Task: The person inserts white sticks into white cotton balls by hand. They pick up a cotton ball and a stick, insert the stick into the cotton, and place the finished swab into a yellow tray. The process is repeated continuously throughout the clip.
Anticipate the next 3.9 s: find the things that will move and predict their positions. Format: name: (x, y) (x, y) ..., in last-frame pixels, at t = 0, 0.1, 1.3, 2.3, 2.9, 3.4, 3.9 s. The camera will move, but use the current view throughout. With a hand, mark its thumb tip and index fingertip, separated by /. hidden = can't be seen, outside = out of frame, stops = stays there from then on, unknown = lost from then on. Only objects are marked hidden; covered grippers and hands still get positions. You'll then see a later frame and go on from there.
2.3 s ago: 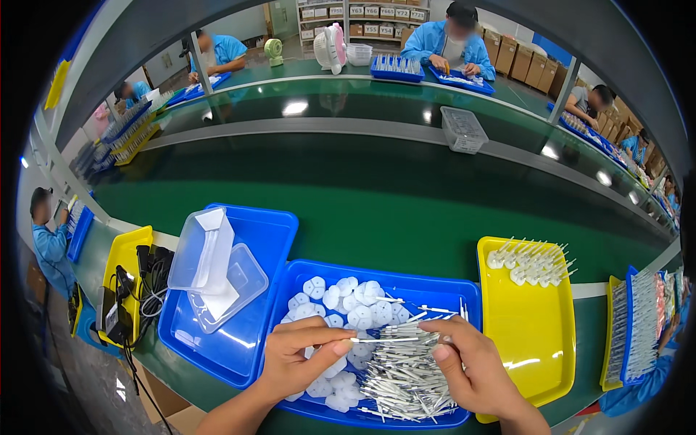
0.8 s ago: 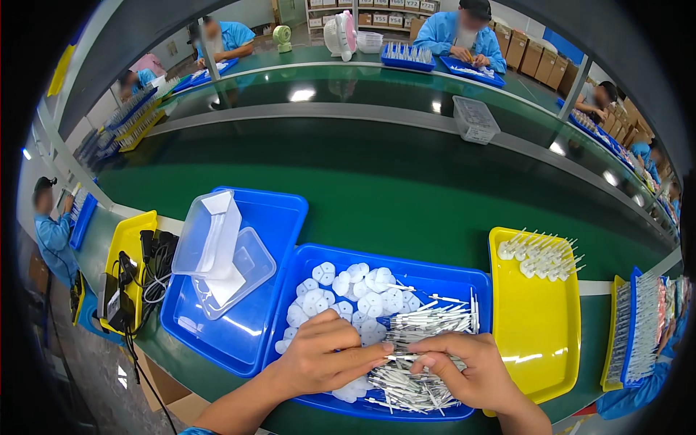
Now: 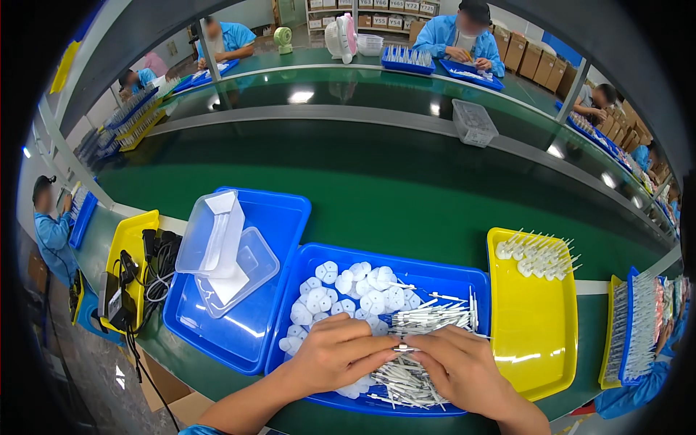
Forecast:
white round plastic cap: hidden hidden (389, 335) (392, 344) (397, 345) (339, 291) (374, 342)
white stick with metal tip: (405, 348) (405, 345) hidden hidden hidden (343, 322) hidden
left hand: (390, 356)/(393, 341) (389, 350)/(389, 334) (382, 357)/(385, 335) (393, 366)/(396, 334) (394, 363)/(401, 335) (332, 292)/(340, 274) (363, 345)/(374, 340)
right hand: (422, 357)/(414, 341) (421, 354)/(417, 338) (407, 349)/(413, 341) (408, 352)/(409, 342) (410, 354)/(408, 342) (419, 331)/(410, 321) (468, 281)/(457, 273)

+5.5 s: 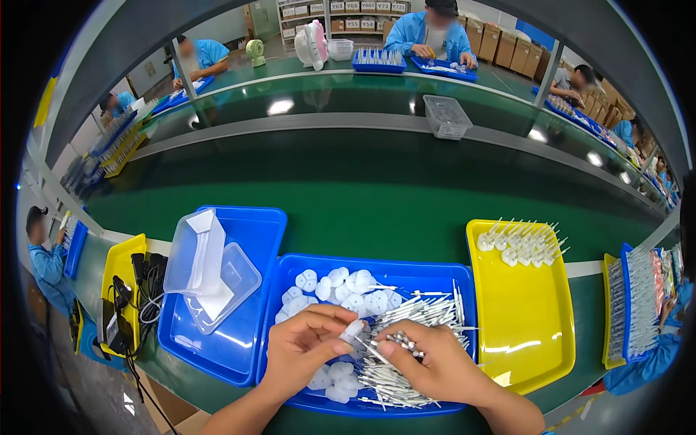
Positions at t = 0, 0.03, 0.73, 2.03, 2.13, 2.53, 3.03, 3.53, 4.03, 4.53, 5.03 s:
white round plastic cap: (351, 331) (351, 330) (363, 336) (365, 341) (366, 342) (368, 341) (339, 328) (357, 330) (355, 335) (346, 341) hidden
white stick with metal tip: hidden hidden hidden hidden hidden hidden (330, 363) (362, 367) (350, 364) (344, 376) (351, 379)
bunch of white sticks: (403, 343) (401, 341) (396, 345) (406, 352) (408, 352) (408, 351) (408, 337) (407, 344) (411, 338) (406, 345) (392, 357)
white stick with metal tip: (373, 351) (372, 350) hidden hidden hidden hidden (345, 360) (379, 361) (356, 366) (350, 376) (356, 382)
left hand: (349, 348)/(346, 328) (348, 346)/(345, 328) (358, 357)/(359, 335) (366, 364)/(364, 337) (367, 364)/(365, 339) (368, 363)/(371, 343) (331, 325)/(335, 305) (344, 341)/(346, 328) (346, 340)/(346, 321) (349, 339)/(354, 330) (349, 347)/(351, 339)
right hand: (384, 349)/(385, 343) (384, 348)/(384, 343) (379, 350)/(387, 338) (381, 354)/(383, 339) (383, 354)/(383, 339) (385, 355)/(383, 338) (394, 344)/(384, 330) (383, 348)/(385, 334) (388, 347)/(390, 333) (383, 351)/(380, 328) (374, 361)/(374, 345)

